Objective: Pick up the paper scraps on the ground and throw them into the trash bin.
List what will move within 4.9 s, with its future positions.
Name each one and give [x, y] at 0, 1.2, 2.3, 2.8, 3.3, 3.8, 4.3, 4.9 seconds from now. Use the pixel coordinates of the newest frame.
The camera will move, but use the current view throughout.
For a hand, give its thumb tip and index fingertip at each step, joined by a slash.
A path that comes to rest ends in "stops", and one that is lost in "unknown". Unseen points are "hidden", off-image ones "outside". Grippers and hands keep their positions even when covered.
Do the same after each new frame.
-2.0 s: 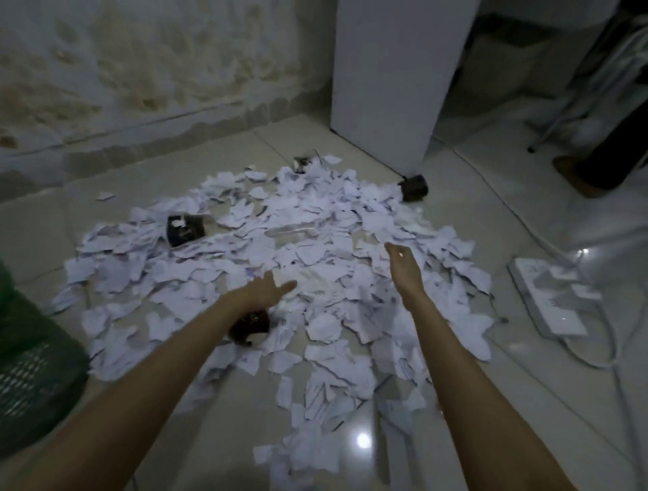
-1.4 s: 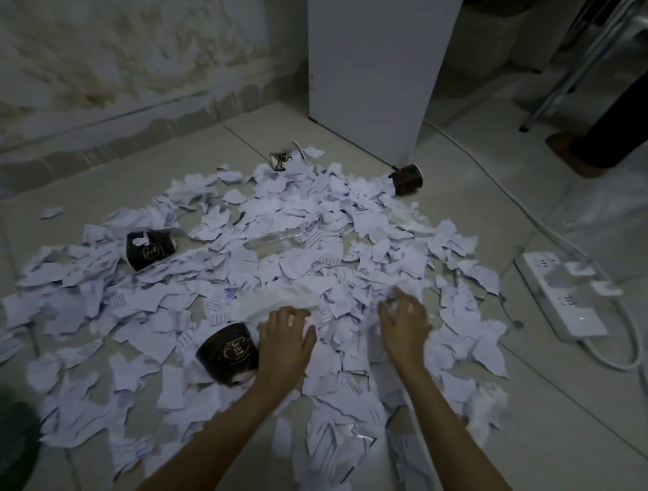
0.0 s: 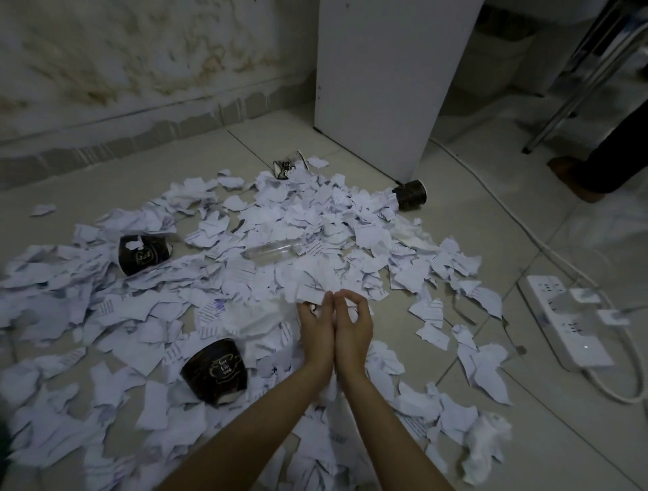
handful of white paper scraps: [330, 309] [281, 250] outside outside outside stops
left hand: [328, 292]/[326, 291] [251, 221]/[273, 254] outside outside outside outside [264, 320]/[247, 306] [328, 401]/[324, 373]
right hand: [339, 295]/[337, 293] [298, 221]/[272, 243] outside outside outside outside [333, 312]/[360, 295] [387, 431]/[390, 422]

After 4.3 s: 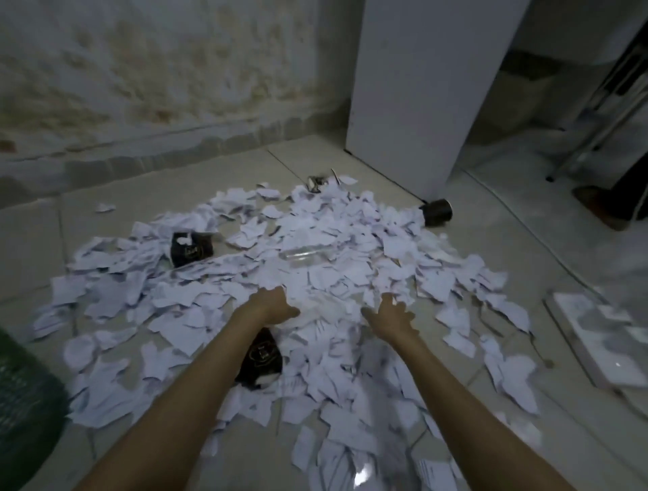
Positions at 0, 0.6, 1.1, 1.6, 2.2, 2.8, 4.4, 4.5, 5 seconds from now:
handful of white paper scraps: [339, 380] [339, 380] [366, 406] [383, 384] [383, 376] [340, 374] [277, 234] [256, 214] outside
left hand: [299, 309]/[282, 297] [360, 384]/[355, 361] [337, 487]/[362, 479] outside [344, 401]/[357, 402] [328, 339]/[331, 327] [263, 227]/[284, 236] [237, 208]/[261, 218] outside
right hand: [363, 306]/[387, 293] [416, 418]/[418, 412] [394, 439]/[390, 444] [443, 436]/[444, 450] [427, 372]/[428, 371] [323, 379]/[343, 330] [276, 209]/[268, 246] [253, 184]/[246, 227] outside

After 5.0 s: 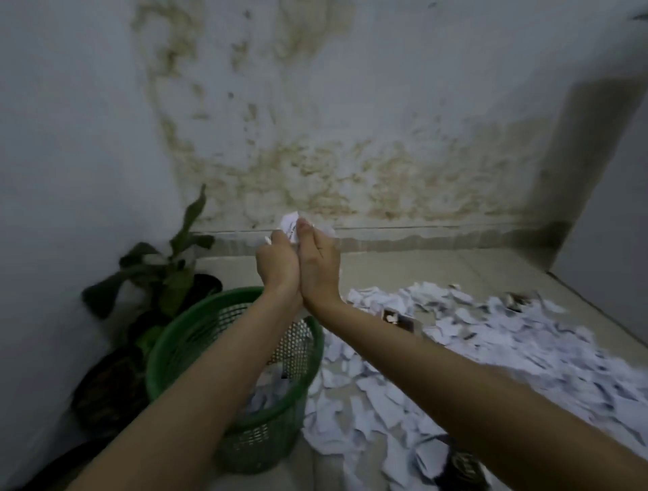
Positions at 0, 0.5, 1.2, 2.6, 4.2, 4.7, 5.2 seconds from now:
handful of white paper scraps: [294, 233] [246, 386] stops
handful of white paper scraps: hidden hidden [372, 362] [366, 352] [389, 361] [409, 334] [402, 304]
left hand: [281, 232]/[293, 242] [253, 367]/[244, 337] [403, 306]/[381, 302] [353, 334]/[336, 314] unknown
right hand: [302, 220]/[280, 234] [252, 334]/[261, 315] [431, 307]/[435, 307] [389, 358]/[395, 342] [390, 351]/[387, 357] [407, 327]/[407, 326] [403, 291]/[398, 302]

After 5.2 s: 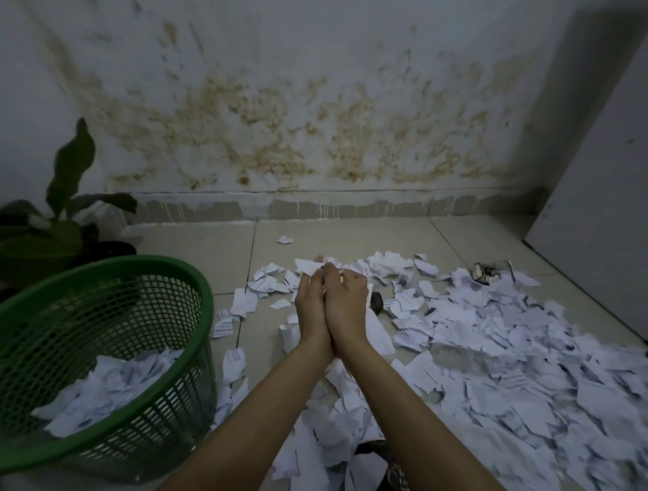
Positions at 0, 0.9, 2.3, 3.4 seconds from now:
handful of white paper scraps: [324, 278] [276, 254] [108, 376] [108, 376]
handful of white paper scraps: hidden [302, 419] [302, 419] [336, 444]
left hand: [320, 271]/[332, 275] [273, 250]/[290, 256] [71, 290]/[87, 296] [331, 459]/[337, 375]
right hand: [326, 262]/[321, 276] [273, 243]/[275, 261] [74, 283]/[89, 274] [375, 470]/[375, 416]

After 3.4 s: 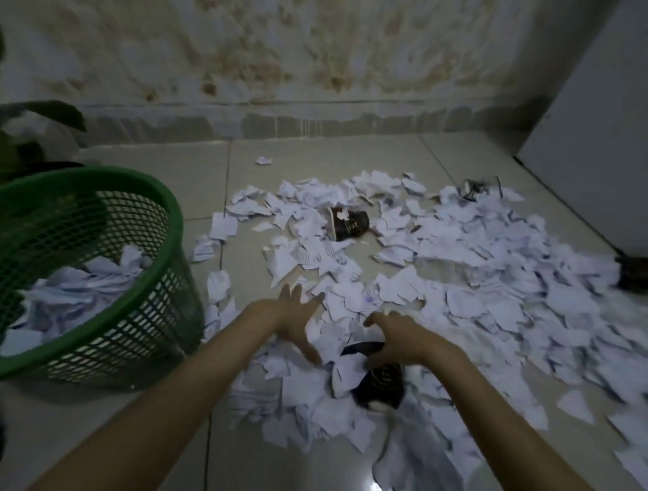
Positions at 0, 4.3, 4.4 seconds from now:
handful of white paper scraps: [324, 349] [296, 250] [277, 219]
right hand: [360, 365]/[360, 322] [312, 203]/[299, 236] [294, 173]/[285, 207]

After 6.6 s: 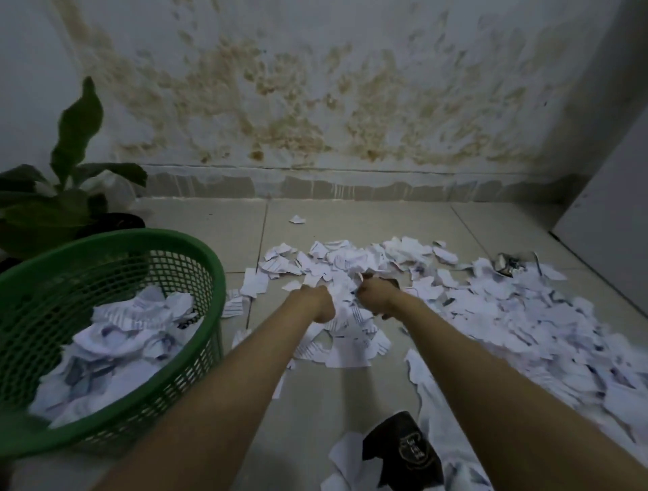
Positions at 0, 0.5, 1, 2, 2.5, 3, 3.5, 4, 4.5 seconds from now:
handful of white paper scraps: [344, 324] [327, 332] [335, 362] [341, 362] [338, 325] [329, 316] [340, 294] [261, 213] [78, 294]
left hand: [323, 305]/[318, 289] [309, 334]/[312, 307] [299, 328]/[290, 311] [313, 348]/[303, 327] unknown
right hand: [363, 297]/[363, 299] [331, 329]/[332, 306] [374, 320]/[361, 325] [362, 333]/[377, 316] [341, 329]/[333, 328] [336, 300]/[324, 304] [332, 272]/[327, 282] [259, 198]/[260, 219] [53, 249]/[47, 263]

